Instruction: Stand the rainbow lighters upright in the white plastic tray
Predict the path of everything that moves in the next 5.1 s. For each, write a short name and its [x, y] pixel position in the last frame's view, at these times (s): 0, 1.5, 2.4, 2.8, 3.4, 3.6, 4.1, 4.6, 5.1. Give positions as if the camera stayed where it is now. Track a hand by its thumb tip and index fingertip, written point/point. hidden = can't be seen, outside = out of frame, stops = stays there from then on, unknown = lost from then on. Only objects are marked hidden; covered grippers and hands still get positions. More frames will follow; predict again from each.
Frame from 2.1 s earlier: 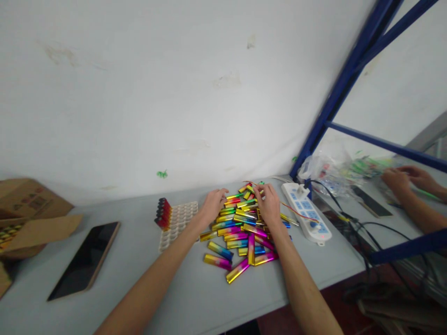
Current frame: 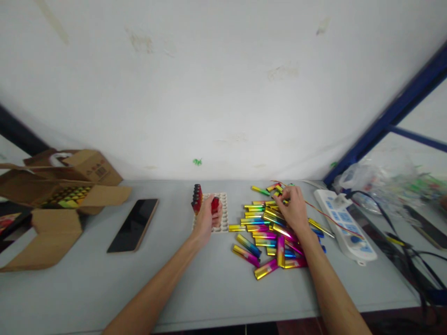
red and gold lighter: [215, 206] [197, 209] stops
red and gold lighter: hidden hidden hidden hidden [260, 180] [238, 188] [213, 207] [214, 214] [194, 217]
left hand: [218, 193]/[218, 211] [196, 214]/[201, 205] [266, 231]/[264, 227] [275, 186]/[275, 186] [265, 183]/[264, 180] [249, 190]/[244, 189] [218, 197]/[215, 213] [218, 202]/[218, 210] [195, 219]/[197, 214]
right hand: [275, 194]/[282, 197] [278, 193]/[282, 191] [300, 185]/[304, 187] [309, 186]/[305, 186] [299, 187]/[297, 188] [293, 189]/[292, 190] [286, 190]/[297, 197] [287, 190]/[290, 191] [285, 191]/[285, 193]

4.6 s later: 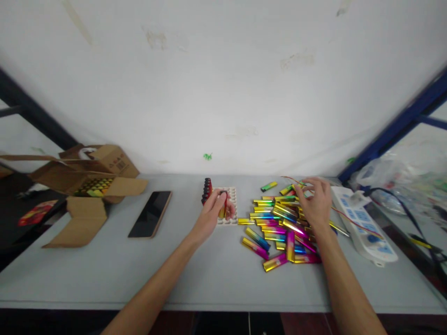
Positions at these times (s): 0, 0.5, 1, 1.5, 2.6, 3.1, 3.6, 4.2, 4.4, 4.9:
red and gold lighter: [223, 206] [204, 209] stops
red and gold lighter: hidden hidden hidden hidden [288, 192] [282, 188] [281, 193] [261, 189] [243, 202] [226, 205]
left hand: [228, 194]/[228, 202] [205, 210]/[207, 206] [206, 206]/[209, 202] [207, 208]/[212, 198] [292, 191]/[287, 195] [280, 188]/[282, 191] [281, 193]/[283, 195] [270, 189]/[266, 189] [251, 198]/[248, 198] [230, 196]/[227, 212]
right hand: [297, 185]/[301, 186] [296, 186]/[295, 188] [297, 185]/[298, 188] [302, 184]/[301, 186] [318, 182]/[315, 183] [316, 182]/[314, 183] [313, 182]/[311, 184] [302, 184]/[303, 187] [293, 187]/[301, 189] [293, 188]/[301, 191]

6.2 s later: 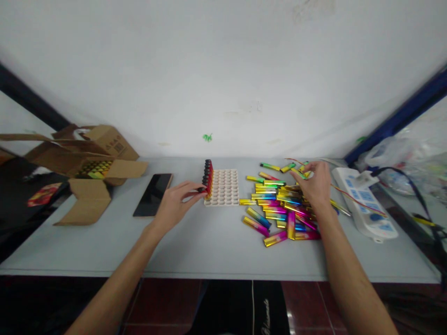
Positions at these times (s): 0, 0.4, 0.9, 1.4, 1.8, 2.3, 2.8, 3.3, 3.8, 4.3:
left hand: [207, 194]/[207, 190] [209, 196]/[209, 190] [210, 208]/[212, 190] [213, 205]/[213, 197] [214, 205]/[213, 195] [213, 205]/[213, 196] [222, 213]/[220, 196] [303, 210]/[306, 195] [277, 208]/[287, 201] [290, 212]/[298, 202]
right hand: [294, 169]/[304, 170] [303, 167]/[311, 166] [324, 162]/[325, 163] [318, 163]/[318, 165] [318, 162]/[317, 164] [330, 160]/[327, 162] [330, 160]/[340, 161] [362, 160]/[366, 162] [364, 160]/[362, 159] [358, 160]/[356, 159]

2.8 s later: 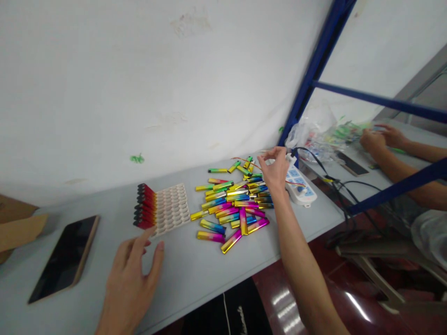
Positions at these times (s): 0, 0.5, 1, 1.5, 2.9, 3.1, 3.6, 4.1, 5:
red and gold lighter: [219, 181] [219, 181] [219, 181] [219, 181] [219, 181] [220, 182] [194, 176] [169, 206] [172, 228]
left hand: [164, 245]/[160, 225] [252, 205]/[253, 190] [230, 212]/[238, 201] [241, 212]/[246, 199] [219, 193]/[225, 188] [219, 183]/[223, 182] [206, 176]/[199, 173] [179, 195]/[175, 212] [184, 218]/[184, 227]
right hand: [260, 155]/[267, 154] [278, 150]/[282, 151] [279, 149]/[278, 149] [275, 151]/[275, 150] [274, 151]/[274, 151] [273, 152]/[273, 153] [258, 155]/[259, 156] [234, 167]/[245, 169] [233, 169]/[239, 169]

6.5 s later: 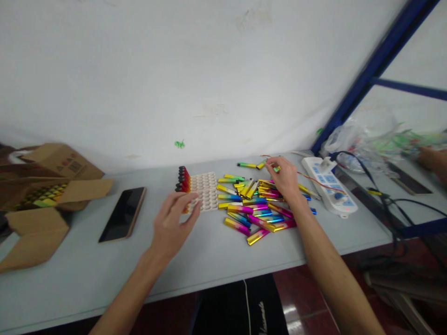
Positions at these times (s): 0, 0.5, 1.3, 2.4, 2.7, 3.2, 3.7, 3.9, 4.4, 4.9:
silver and gold lighter: hidden [232, 191] [212, 189] [190, 169] stops
silver and gold lighter: hidden hidden [245, 186] [245, 186] [245, 186] [245, 186] [245, 186] [245, 186] [248, 182] [221, 183]
left hand: [198, 203]/[200, 196] [231, 193]/[234, 193] [217, 178]/[215, 195] [195, 167]/[194, 167] [194, 170]/[194, 170] [194, 172]/[193, 172] [230, 184]/[234, 185] [238, 187]/[241, 187] [253, 182]/[249, 186] [230, 177]/[224, 192]

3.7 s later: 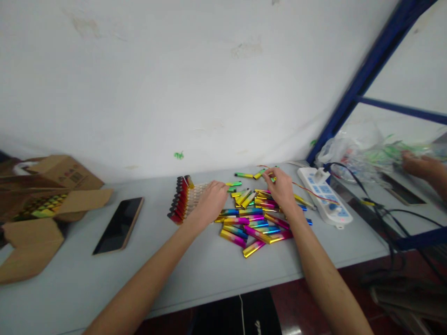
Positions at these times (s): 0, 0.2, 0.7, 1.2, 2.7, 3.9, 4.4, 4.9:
silver and gold lighter: [242, 196] [242, 196] [244, 192] [217, 194] [189, 181] hidden [190, 185] [190, 185]
silver and gold lighter: [249, 199] [249, 199] [249, 199] [249, 199] [249, 199] [249, 199] [249, 196] [210, 199]
left hand: [227, 194]/[231, 195] [234, 197]/[238, 197] [249, 192]/[245, 196] [226, 188]/[221, 203] [194, 178]/[195, 177] [212, 185]/[215, 179] [251, 195]/[250, 198] [212, 186]/[216, 204]

